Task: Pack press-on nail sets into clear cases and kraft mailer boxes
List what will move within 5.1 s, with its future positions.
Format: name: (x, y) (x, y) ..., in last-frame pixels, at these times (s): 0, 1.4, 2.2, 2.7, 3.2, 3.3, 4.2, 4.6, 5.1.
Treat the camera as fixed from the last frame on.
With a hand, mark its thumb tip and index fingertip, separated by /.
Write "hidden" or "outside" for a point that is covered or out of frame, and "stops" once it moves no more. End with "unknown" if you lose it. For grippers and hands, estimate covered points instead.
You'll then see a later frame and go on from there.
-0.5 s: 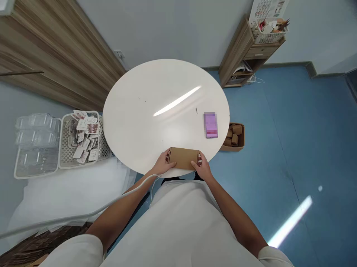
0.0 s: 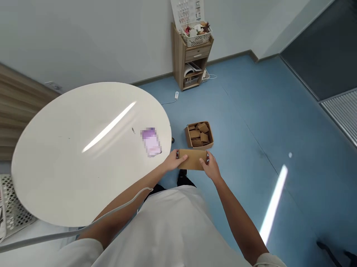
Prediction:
press-on nail set card: outside outside outside outside outside outside (60, 210) (61, 217) (47, 219)
left hand: (186, 156)/(182, 151) (39, 245)/(43, 227) outside unknown
right hand: (202, 159)/(207, 150) (76, 208)/(78, 193) outside outside outside outside (59, 213)/(71, 204) (53, 215)/(55, 211) (46, 213)/(57, 209)

